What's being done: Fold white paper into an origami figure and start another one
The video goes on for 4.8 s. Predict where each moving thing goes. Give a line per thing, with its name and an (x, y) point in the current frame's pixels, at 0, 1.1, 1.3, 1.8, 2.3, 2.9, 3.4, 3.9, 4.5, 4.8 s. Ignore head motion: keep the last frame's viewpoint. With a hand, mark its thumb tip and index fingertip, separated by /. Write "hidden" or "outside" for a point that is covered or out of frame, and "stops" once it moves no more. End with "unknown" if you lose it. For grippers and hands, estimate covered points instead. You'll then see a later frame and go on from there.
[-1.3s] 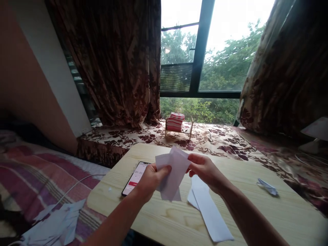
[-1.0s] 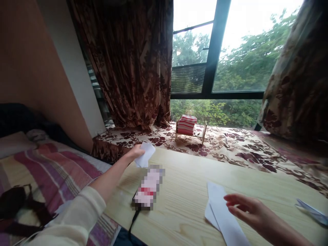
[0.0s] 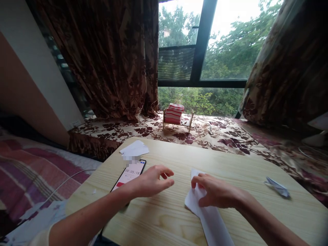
long white paper strip: (211, 217) (130, 150) (131, 151) (131, 151) (131, 151) (131, 151) (131, 151) hidden hidden hidden
lined white paper slip: (191, 202) (191, 202) (191, 202) (201, 196) (226, 198) (228, 201) hidden hidden (205, 210) (196, 214)
small white paper slip: hidden (211, 207) (211, 207) (211, 207) (202, 182) (167, 157) (143, 139) (139, 150) stops
left hand: (174, 182)/(175, 177) (135, 140)/(134, 139) (149, 146)/(147, 144) (197, 170)/(195, 166) (196, 173)/(192, 169) unknown
right hand: (205, 206)/(194, 191) (212, 181)/(212, 178) (209, 187)/(211, 183) (207, 187)/(205, 178) (230, 186)/(227, 185) (233, 189)/(229, 190) unknown

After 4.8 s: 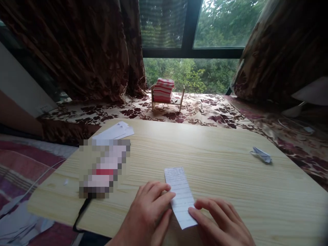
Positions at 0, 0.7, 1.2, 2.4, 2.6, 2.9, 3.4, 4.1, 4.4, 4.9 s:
lined white paper slip: (181, 197) (184, 150) (186, 163) (186, 167) (185, 166) (184, 166) (184, 166) (181, 161) (183, 162) (183, 165)
left hand: (166, 208)/(180, 198) (186, 148)/(189, 156) (183, 157)/(188, 163) (186, 156)/(190, 160) (183, 156)/(188, 158) (181, 156)/(187, 158) (177, 154)/(182, 157) (180, 153)/(183, 152) (183, 155)/(186, 155) (183, 155)/(181, 156)
right hand: (204, 218)/(190, 213) (189, 146)/(185, 145) (187, 155)/(181, 154) (190, 161)/(183, 157) (190, 161)/(181, 158) (190, 161)/(180, 157) (191, 161)/(179, 159) (192, 149)/(184, 149) (188, 153)/(182, 156) (186, 155)/(182, 160)

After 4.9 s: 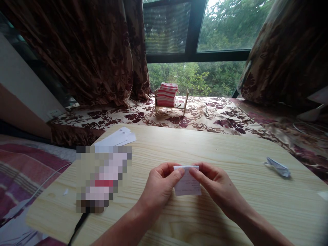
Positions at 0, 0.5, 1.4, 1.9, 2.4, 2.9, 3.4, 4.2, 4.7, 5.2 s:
lined white paper slip: (187, 180) (188, 166) (192, 174) (192, 173) (192, 173) (195, 174) (195, 174) (200, 191) (205, 177) (196, 188)
left hand: (187, 169)/(185, 169) (183, 169)/(181, 164) (190, 171)/(193, 172) (189, 171)/(192, 174) (189, 171)/(193, 175) (192, 174)/(197, 180) (191, 173)/(193, 187) (195, 184)/(198, 204) (185, 180)/(188, 199) (184, 179)/(186, 192)
right hand: (190, 169)/(186, 173) (192, 170)/(192, 174) (198, 164)/(195, 160) (199, 164)/(201, 162) (200, 162)/(200, 160) (199, 162)/(195, 164) (200, 161)/(194, 157) (191, 179)/(194, 189) (204, 160)/(205, 167) (194, 172)/(193, 174)

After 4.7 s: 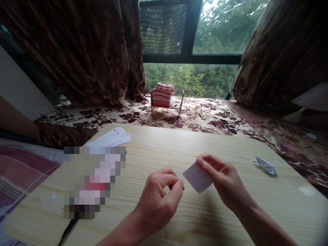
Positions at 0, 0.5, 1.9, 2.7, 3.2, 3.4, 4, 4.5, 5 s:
lined white paper slip: (198, 177) (189, 189) (182, 175) (185, 182) (184, 181) (185, 181) (182, 176) (185, 174) (186, 178)
left hand: (179, 180)/(181, 200) (178, 180)/(179, 193) (177, 171)/(184, 179) (182, 178)/(186, 188) (178, 181)/(183, 187) (176, 182)/(183, 187) (178, 176)/(184, 184) (181, 180)/(186, 182) (184, 182)/(185, 184)
right hand: (197, 160)/(198, 167) (187, 172)/(186, 174) (187, 172)/(180, 172) (186, 178)/(180, 177) (187, 181)/(178, 183) (187, 181)/(179, 183) (188, 171)/(184, 173) (186, 174)/(186, 180) (185, 178)/(184, 182)

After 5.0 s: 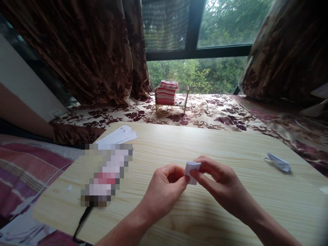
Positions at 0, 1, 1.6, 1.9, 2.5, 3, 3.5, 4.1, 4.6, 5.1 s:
lined white paper slip: (192, 172) (192, 174) (192, 174) (192, 173) (194, 178) (195, 188) (211, 167) (195, 175) stops
left hand: (190, 176)/(191, 178) (190, 173)/(187, 174) (189, 173)/(188, 175) (189, 172)/(191, 174) (192, 174)/(200, 179) (194, 178)/(196, 195) (189, 178)/(193, 190) (185, 176)/(187, 187) (186, 176)/(188, 190) (183, 175)/(186, 189)
right hand: (191, 172)/(190, 176) (193, 168)/(194, 173) (192, 170)/(190, 167) (192, 171)/(192, 175) (194, 169)/(193, 173) (190, 170)/(192, 181) (214, 150)/(210, 153) (186, 171)/(188, 179) (188, 167)/(189, 177) (197, 160)/(193, 165)

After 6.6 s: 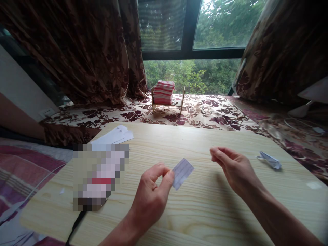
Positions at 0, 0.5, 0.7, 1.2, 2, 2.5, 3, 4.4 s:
lined white paper slip: (181, 174) (181, 172) (192, 159) (186, 173) (186, 158) (194, 162) (189, 159) (189, 162)
left hand: (174, 171)/(175, 188) (185, 175)/(187, 187) (183, 178)/(182, 190) (180, 168)/(180, 179) (178, 153)/(177, 162) (183, 156)/(183, 164) (183, 155)/(184, 158) (183, 149)/(189, 160)
right hand: (203, 152)/(204, 156) (186, 167)/(187, 177) (197, 156)/(197, 163) (190, 167)/(186, 168) (204, 147)/(205, 156) (197, 156)/(196, 164) (200, 157)/(193, 151) (198, 158)/(194, 152)

